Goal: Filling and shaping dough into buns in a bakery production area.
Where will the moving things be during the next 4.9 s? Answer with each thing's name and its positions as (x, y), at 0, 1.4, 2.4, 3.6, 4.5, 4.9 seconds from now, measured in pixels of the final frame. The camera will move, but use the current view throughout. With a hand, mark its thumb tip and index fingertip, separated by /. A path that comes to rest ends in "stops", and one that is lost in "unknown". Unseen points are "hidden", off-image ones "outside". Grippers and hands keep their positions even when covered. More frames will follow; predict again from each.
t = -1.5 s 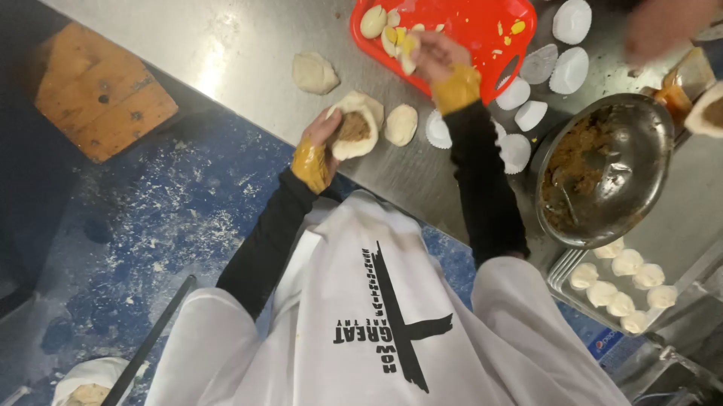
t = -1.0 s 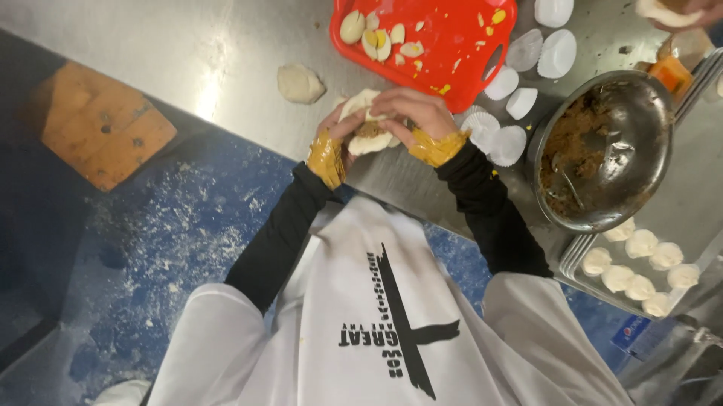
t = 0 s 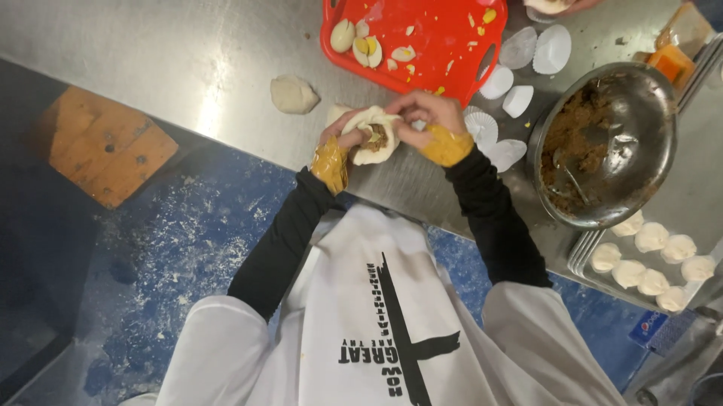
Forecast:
filled dough bun: (372, 135) (383, 146) (384, 167) (399, 152) (387, 162) (388, 159)
boiled egg wedge: hidden (374, 144) (389, 164) (401, 152) (392, 156) (388, 158)
left hand: (365, 133)/(372, 111) (384, 151)/(386, 123) (386, 170)/(389, 150) (406, 161)/(408, 128) (388, 165)/(395, 144) (383, 146)/(385, 118)
right hand: (397, 126)/(392, 111) (400, 167)/(410, 137) (399, 179)/(411, 167) (406, 176)/(419, 167) (395, 172)/(406, 160) (395, 172)/(410, 162)

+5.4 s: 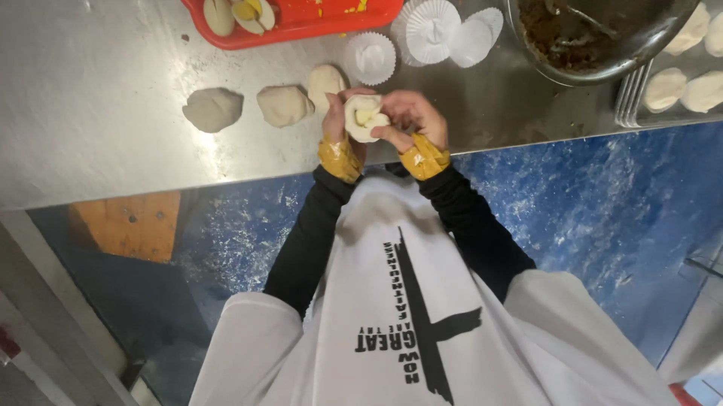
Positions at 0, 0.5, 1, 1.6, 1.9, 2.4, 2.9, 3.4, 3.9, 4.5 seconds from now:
filled dough bun: (365, 117) (392, 125) (460, 136) (482, 150) (461, 159) (406, 164) (392, 112) (415, 23) (422, 19) (404, 82)
white paper liner: (433, 30) (433, 30) (433, 30) (433, 30) (433, 30) (433, 30) (433, 30) (433, 30) (405, 16) (423, 65)
left hand: (324, 96)/(367, 95) (356, 83)/(400, 104) (422, 116)/(428, 100) (419, 124)/(455, 125) (407, 122)/(442, 132) (382, 116)/(403, 136) (343, 119)/(358, 97) (329, 111)/(361, 96) (324, 77)/(346, 70) (354, 62)/(402, 51)
right hand: (371, 130)/(386, 105) (395, 142)/(403, 126) (445, 144)/(454, 128) (473, 154)/(479, 145) (458, 162)/(461, 152) (405, 155)/(405, 150) (414, 91)/(391, 87) (414, 28)/outside (432, 15)/outside (394, 111)/(421, 63)

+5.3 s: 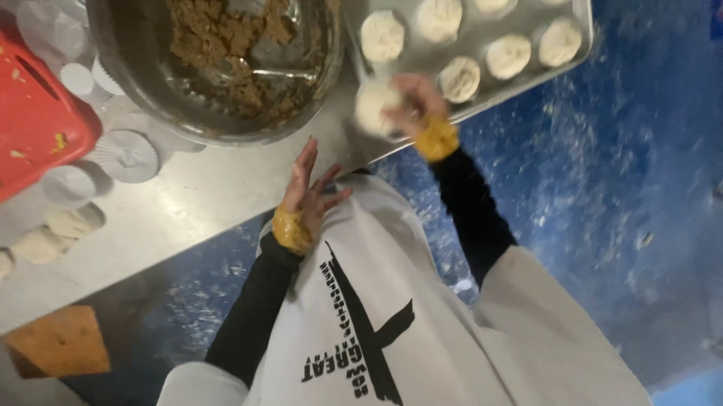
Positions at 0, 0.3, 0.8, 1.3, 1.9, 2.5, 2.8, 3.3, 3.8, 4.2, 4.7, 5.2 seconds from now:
filled dough bun: (380, 106) (378, 61) outside stops
white paper liner: (375, 120) (383, 75) outside stops
white paper liner: (68, 186) (68, 186) (68, 186) (68, 186) (68, 186) (99, 188) (116, 239) (204, 210) (203, 209) (204, 205) (218, 199) (215, 201)
left hand: (291, 166)/(310, 141) (325, 157)/(337, 142) (282, 197)/(294, 181) (157, 263)/(174, 244) (136, 262)/(155, 248) (136, 239)/(136, 230) (155, 236)/(131, 213) (224, 205)/(217, 199) (235, 217)/(210, 194) (232, 205)/(214, 191) (234, 192)/(227, 188) (220, 204)/(206, 186)
right hand: (379, 133)/(385, 99) (399, 30)/(412, 10) (399, 73)/(399, 64) (248, 213)/(233, 207) (184, 190)/(168, 185) (179, 176)/(162, 176) (206, 193)/(199, 187) (243, 202)/(233, 193) (248, 198)/(222, 189) (228, 199)/(217, 195) (238, 226)/(213, 203) (229, 208)/(213, 189)

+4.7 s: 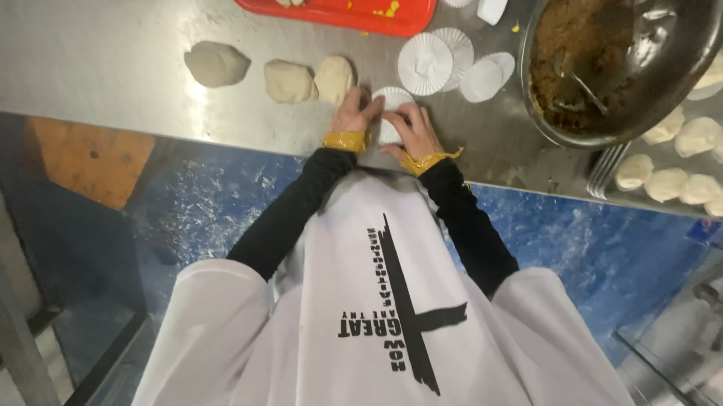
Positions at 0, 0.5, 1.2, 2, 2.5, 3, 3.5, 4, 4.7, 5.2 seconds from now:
piece of bun dough: (333, 79) (333, 79) (333, 79) (340, 93) (397, 99) (453, 120) (499, 143) (478, 146) (466, 117) (434, 109)
white paper liner: (391, 114) (393, 116) (389, 110) (373, 92) stops
metal spoon: (585, 90) (585, 90) (585, 90) (585, 90) (585, 90) (585, 90) (585, 90) (585, 90) (585, 90) (530, 62)
left hand: (380, 111)/(376, 102) (371, 115)/(380, 92) (367, 117)/(371, 99) (344, 88)/(345, 56) (363, 88)/(409, 87) (445, 114)/(453, 104) (505, 171)/(479, 109) (456, 134)/(478, 114) (452, 108)/(463, 101) (436, 117)/(437, 93)
right hand: (382, 148)/(384, 114) (390, 128)/(399, 104) (393, 126)/(405, 101) (343, 95)/(341, 66) (374, 167)/(387, 100) (457, 174)/(482, 94) (491, 214)/(509, 134) (486, 144)/(502, 111) (491, 98)/(503, 84) (542, 75)/(547, 69)

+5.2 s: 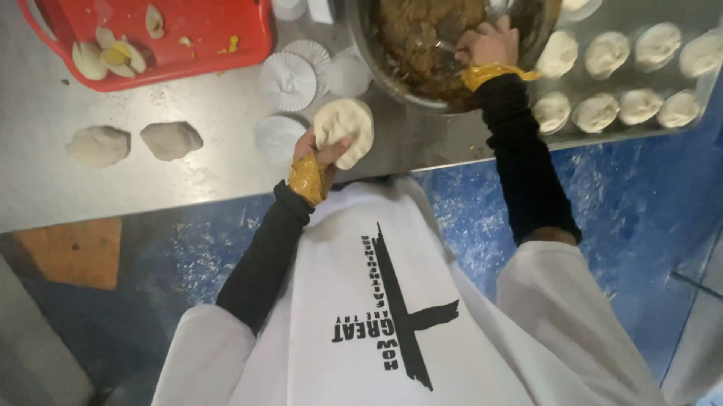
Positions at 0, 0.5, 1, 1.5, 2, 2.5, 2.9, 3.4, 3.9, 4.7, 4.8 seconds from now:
piece of bun dough: (343, 132) (384, 105) (392, 102) (392, 102) (395, 102) (392, 98) (384, 89) (418, 57) (387, 88) stops
metal spoon: (443, 46) (479, 1) (471, 20) (465, 40) (464, 59) (451, 69) (470, 43) (483, 76) (517, 2) (460, 62) (474, 42)
left hand: (345, 139)/(345, 116) (391, 115)/(384, 92) (398, 111)/(392, 88) (397, 111)/(390, 86) (401, 111)/(395, 87) (399, 108)/(393, 84) (367, 83)/(379, 80) (404, 47)/(420, 43) (392, 94)/(387, 71) stops
right hand: (460, 52)/(463, 46) outside (498, 22)/(495, 18) (484, 39)/(481, 32) (482, 57)/(474, 50) (472, 67)/(460, 61) (485, 53)/(478, 46) (493, 84)/(482, 68) (530, 10)/(530, 6) (475, 59)/(474, 54) (484, 46)/(481, 41)

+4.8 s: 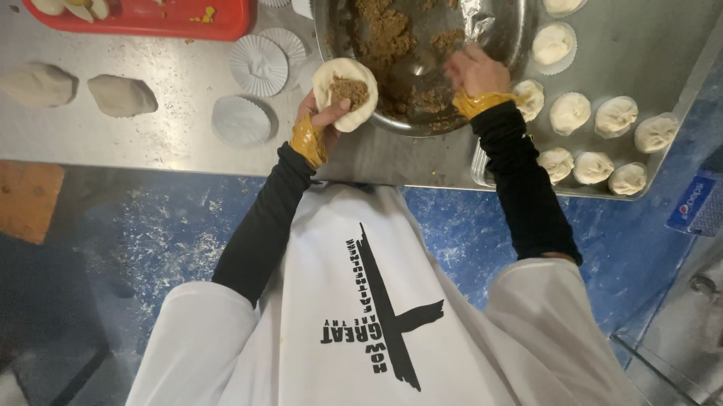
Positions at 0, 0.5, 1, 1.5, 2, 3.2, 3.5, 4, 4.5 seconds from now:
piece of bun dough: (345, 95) (335, 97) (335, 98) (340, 95) (356, 82) (249, 136) (195, 161) (138, 177) (126, 125)
metal spoon: (438, 70) (441, 42) (456, 28) (440, 63) (459, 41) (363, 49) (350, 99) stops
boiled egg wedge: hidden hidden hidden hidden hidden hidden hidden outside (99, 42)
left hand: (345, 104)/(346, 78) (335, 107)/(335, 82) (335, 107)/(336, 84) (340, 105)/(340, 81) (342, 78)/(352, 60) (245, 139)/(242, 112) (193, 163)/(192, 140) (135, 179)/(133, 156) (104, 126)/(112, 101)
right hand: (451, 76)/(449, 71) (460, 44)/(455, 39) (478, 29)/(469, 30) (466, 59)/(460, 54) (484, 51)/(480, 46) (403, 41)/(410, 25) (211, 51)/(204, 28) outside (115, 46)/(94, 21)

